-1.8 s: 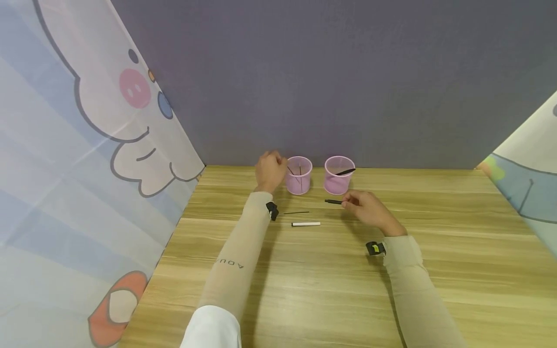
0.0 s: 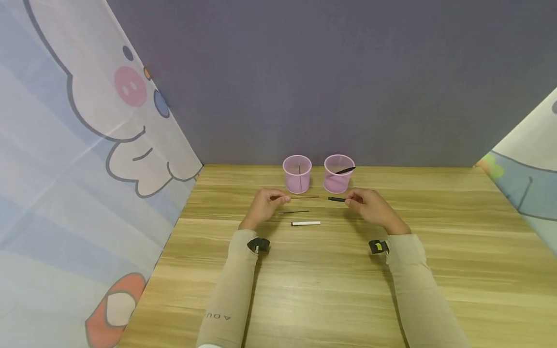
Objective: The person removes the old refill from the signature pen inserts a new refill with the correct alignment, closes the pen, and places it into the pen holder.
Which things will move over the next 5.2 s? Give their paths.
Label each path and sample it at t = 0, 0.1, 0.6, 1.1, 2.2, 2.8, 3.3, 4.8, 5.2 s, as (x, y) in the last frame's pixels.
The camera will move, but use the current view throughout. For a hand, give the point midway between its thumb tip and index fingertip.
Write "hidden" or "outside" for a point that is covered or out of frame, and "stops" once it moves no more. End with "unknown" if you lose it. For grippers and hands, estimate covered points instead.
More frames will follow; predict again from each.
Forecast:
thin pen refill: (299, 197) (299, 198) (300, 199) (303, 199) (306, 201) (309, 201) (311, 202) stops
left hand: (288, 202) (289, 202) (290, 203) (291, 204) (294, 206) (295, 206) (298, 204) (305, 208) (305, 208)

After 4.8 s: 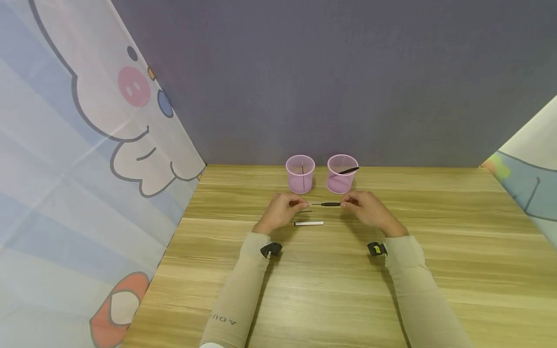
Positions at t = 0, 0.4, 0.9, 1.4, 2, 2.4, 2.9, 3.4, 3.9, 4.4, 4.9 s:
black pen grip section: (332, 204) (331, 204) (335, 203) (338, 199) (340, 199) stops
white pen barrel: (310, 223) (310, 223) (310, 223) (310, 223) (310, 223) (311, 224) (311, 219) (309, 213) (307, 209) (306, 206) (306, 205)
thin pen refill: (318, 204) (317, 204) (320, 204) (323, 200) (324, 200) stops
left hand: (308, 208) (308, 208) (305, 206) (306, 218) (303, 230) (303, 228) (303, 225) (301, 218) (298, 214) stops
right hand: (345, 208) (345, 208) (349, 204) (352, 202) (355, 201) (355, 202) (356, 201) stops

